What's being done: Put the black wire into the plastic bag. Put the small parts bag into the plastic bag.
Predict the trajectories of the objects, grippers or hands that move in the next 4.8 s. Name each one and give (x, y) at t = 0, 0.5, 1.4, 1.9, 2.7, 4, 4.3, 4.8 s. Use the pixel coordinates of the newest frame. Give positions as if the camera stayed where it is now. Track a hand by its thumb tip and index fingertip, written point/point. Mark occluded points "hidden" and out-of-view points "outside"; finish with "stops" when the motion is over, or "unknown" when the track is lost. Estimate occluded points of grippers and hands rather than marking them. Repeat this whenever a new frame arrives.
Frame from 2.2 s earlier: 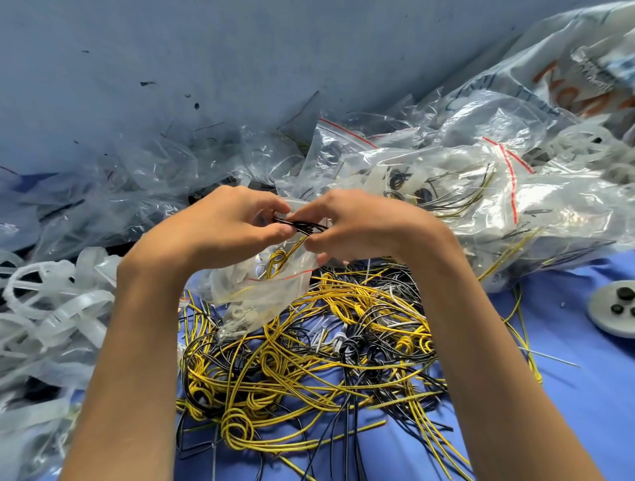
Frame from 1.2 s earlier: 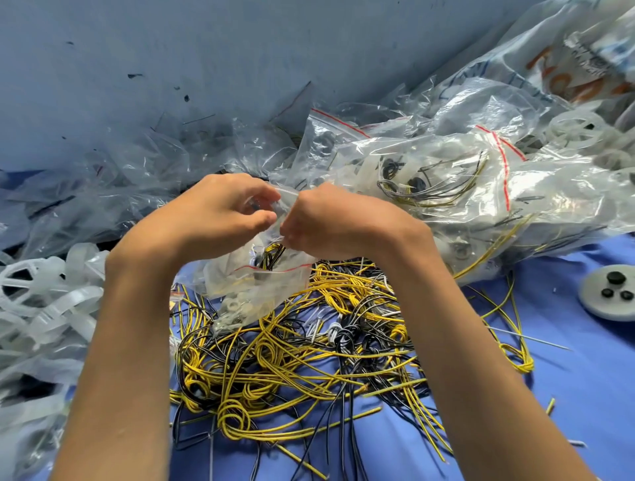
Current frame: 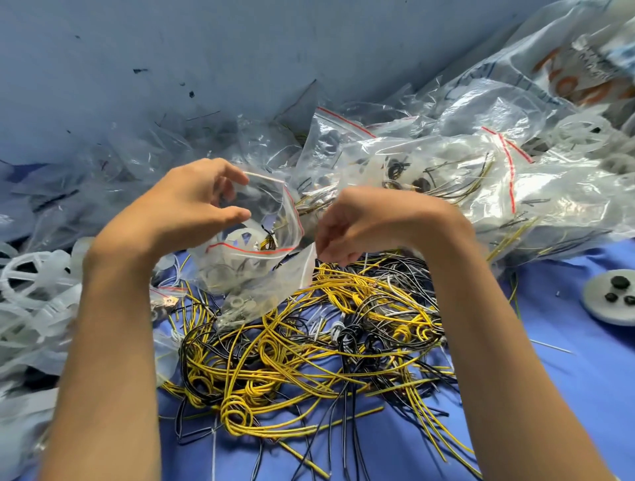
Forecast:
black wire bundle: (270, 243) (252, 267) (269, 266) (271, 261) hidden hidden hidden hidden
clear zip bag filled with parts: (250, 236) (259, 252) (269, 258) (264, 253) (310, 254) (330, 264) (325, 263) (315, 247)
left hand: (250, 212)/(252, 183) (246, 232)/(269, 228) (272, 240)/(293, 216) (234, 230)/(278, 202) (337, 226)/(372, 150) (277, 217)/(274, 217) (299, 285)/(282, 273) (215, 215)/(230, 207)
right hand: (320, 255)/(316, 259) (321, 303)/(313, 293) (296, 223)/(320, 245) (320, 253)/(328, 261) (307, 272)/(296, 235) (374, 194)/(355, 211) (356, 191)/(342, 205) (350, 229)/(349, 235)

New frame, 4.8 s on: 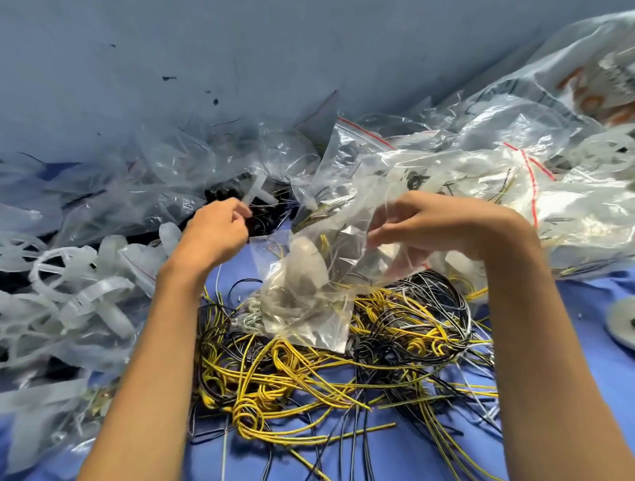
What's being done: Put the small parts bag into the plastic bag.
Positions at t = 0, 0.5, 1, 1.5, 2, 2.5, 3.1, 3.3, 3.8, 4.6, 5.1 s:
clear zip bag filled with parts: (332, 256) (329, 254) (310, 251) (296, 271) (288, 280) (302, 264) (315, 256) (311, 262) (317, 254) (277, 224) (262, 257)
small bag of metal parts: (293, 327) (293, 327) (293, 327) (293, 327) (293, 327) (293, 327) (293, 327) (293, 327) (293, 327) (293, 327) (271, 304)
black wired component: hidden hidden (269, 179) (335, 211) (331, 218) (327, 225) (334, 222) (334, 230) (333, 259) hidden hidden
left hand: (234, 220)/(249, 213) (204, 239)/(208, 233) (284, 178)/(275, 171) (343, 211)/(335, 212) (312, 230)/(328, 220) (277, 220)/(301, 220) (272, 219)/(271, 207) (279, 227)/(269, 215) (261, 230)/(249, 220) (266, 212)/(272, 217) (252, 233)/(262, 237)
right hand: (368, 240)/(366, 246) (340, 241)/(344, 247) (307, 263)/(296, 264) (283, 287)/(287, 265) (276, 283)/(287, 273) (324, 262)/(320, 253) (328, 254)/(315, 249) (327, 266)/(322, 269) (363, 247)/(371, 264) (311, 216)/(326, 197) (305, 302)/(284, 305)

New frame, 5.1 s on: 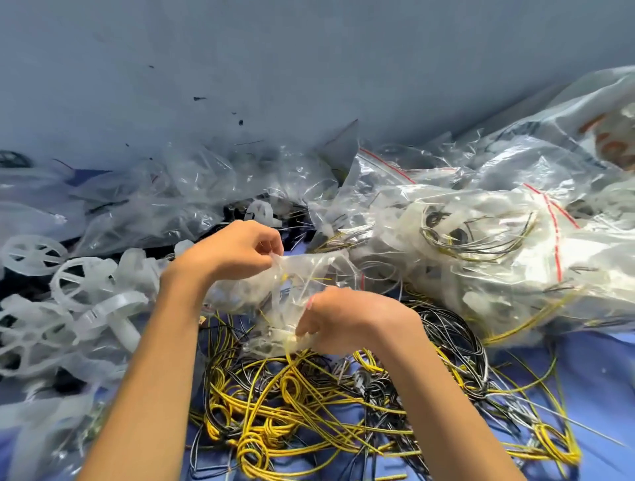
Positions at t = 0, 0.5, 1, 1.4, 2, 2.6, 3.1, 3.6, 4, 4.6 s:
clear zip bag filled with parts: (278, 283) (273, 290) (295, 295) (290, 284) (298, 294) (311, 280) (309, 271) (313, 258) (310, 264) (306, 268)
small bag of metal parts: (283, 332) (356, 291) (386, 244) (376, 197) (320, 222) hidden hidden hidden hidden hidden
left hand: (269, 257)/(279, 263) (282, 256)/(299, 261) (386, 245)/(373, 226) (348, 222)/(341, 210) (284, 234)/(339, 223) (345, 253)/(309, 270) (290, 249)/(248, 245) (258, 211)/(257, 206) (247, 221)/(230, 188) (261, 229)/(258, 222)
right hand: (317, 333)/(295, 333) (340, 232)/(340, 250) (359, 183)/(376, 178) (358, 221)/(370, 220) (319, 252)/(304, 252) (324, 224)/(341, 213) (353, 243)/(356, 248) (371, 215)/(373, 163) (371, 216)/(371, 209) (360, 220)/(356, 215)

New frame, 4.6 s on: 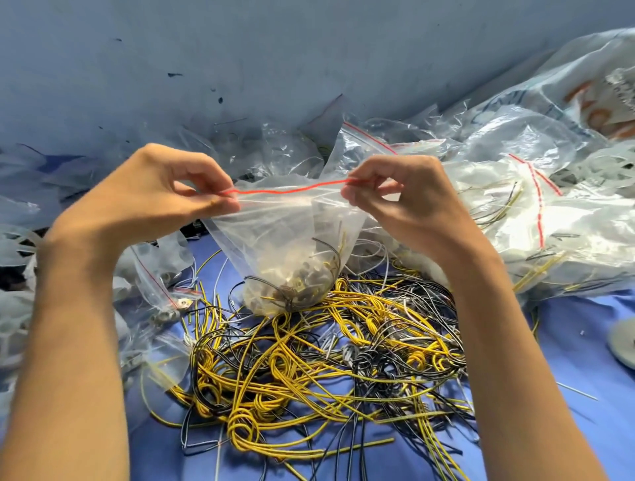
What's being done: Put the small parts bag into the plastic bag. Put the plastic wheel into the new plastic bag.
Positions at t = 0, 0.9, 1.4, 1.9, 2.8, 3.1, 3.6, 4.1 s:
clear zip bag filled with parts: (288, 243) (307, 253) (319, 261) (303, 262) (419, 122) stops
empty clear zip bag: (290, 154) (290, 154) (290, 154) (290, 154) (290, 154) (294, 145) (299, 163) (303, 165)
left hand: (241, 205)/(237, 197) (321, 199)/(317, 200) (332, 201)/(340, 201) (313, 192)/(313, 216) (299, 191)/(290, 189) (277, 156)/(275, 145) (271, 166)/(286, 154) (214, 219)/(207, 220)
right hand: (342, 192)/(339, 187) (343, 201)/(339, 196) (347, 212)/(344, 211) (307, 263)/(320, 235) (342, 164)/(323, 178) (340, 172)/(323, 182) (309, 150)/(311, 167) (371, 150)/(357, 161)

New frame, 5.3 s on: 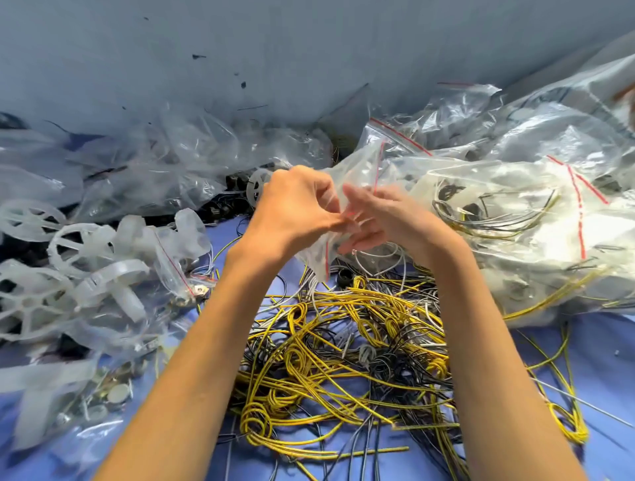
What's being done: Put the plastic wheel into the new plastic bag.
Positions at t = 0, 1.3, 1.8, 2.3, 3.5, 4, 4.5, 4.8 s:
empty clear zip bag: (342, 203) (334, 235) (323, 239) (312, 260) (306, 234) (282, 244) (288, 250) (295, 248)
white plastic wheel with stem: (111, 281) (99, 285) (155, 218) (243, 112) (299, 250) (290, 257) (290, 262) (290, 262)
white spoked plastic wheel: (192, 233) (192, 233) (192, 233) (192, 233) (192, 233) (181, 218) (175, 210) (258, 169)
left hand: (358, 223)/(330, 219) (312, 250)/(323, 214) (299, 249)/(314, 216) (296, 245)/(310, 225) (302, 209)/(331, 182) (273, 178)/(261, 141) (194, 241)/(206, 226) (262, 182)/(262, 149)
right hand: (336, 189)/(340, 220) (111, 274)/(122, 235) unknown

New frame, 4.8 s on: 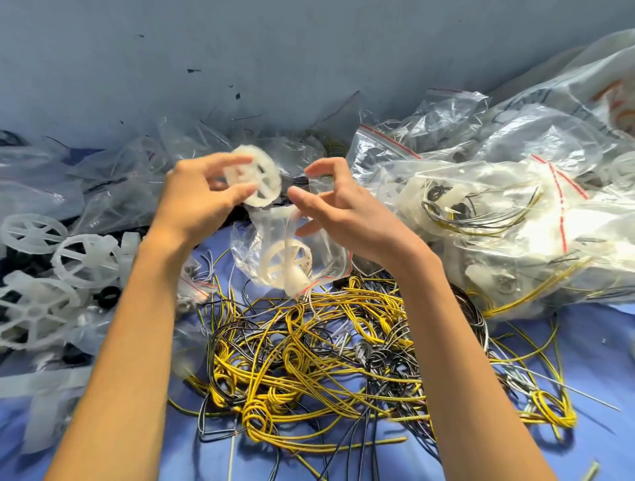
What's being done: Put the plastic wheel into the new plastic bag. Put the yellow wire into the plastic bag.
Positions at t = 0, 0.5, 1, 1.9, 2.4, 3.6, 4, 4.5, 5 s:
empty clear zip bag: (290, 250) (302, 253) (294, 245) (304, 240) (248, 200) (283, 232) (213, 162) (297, 224) (291, 217)
white plastic wheel with stem: (286, 264) (295, 266) (285, 252) (285, 275) (250, 267) (266, 277) hidden hidden hidden
white spoked plastic wheel: (252, 177) (330, 184) (326, 201) (311, 262) (275, 253) (292, 260) hidden hidden hidden
small black round part: (339, 279) (339, 279) (339, 279) hidden hidden (296, 271) hidden hidden hidden
yellow wire: hidden hidden hidden hidden hidden hidden hidden (364, 298) (362, 252)
left hand: (257, 189)/(256, 158) (319, 241)/(285, 173) (281, 188)/(279, 190) (303, 165)/(310, 161) (179, 130)/(183, 107) (289, 232)/(264, 176) (193, 177)/(154, 100) (290, 237)/(293, 180) (301, 215)/(287, 185)
right hand: (284, 191)/(298, 178) (343, 168)/(332, 181) (327, 187)/(311, 188) (304, 222)/(311, 238) (330, 281)/(326, 268) (336, 200)/(334, 202) (336, 279)/(331, 275) (343, 281)/(348, 270) (353, 210)/(340, 205)

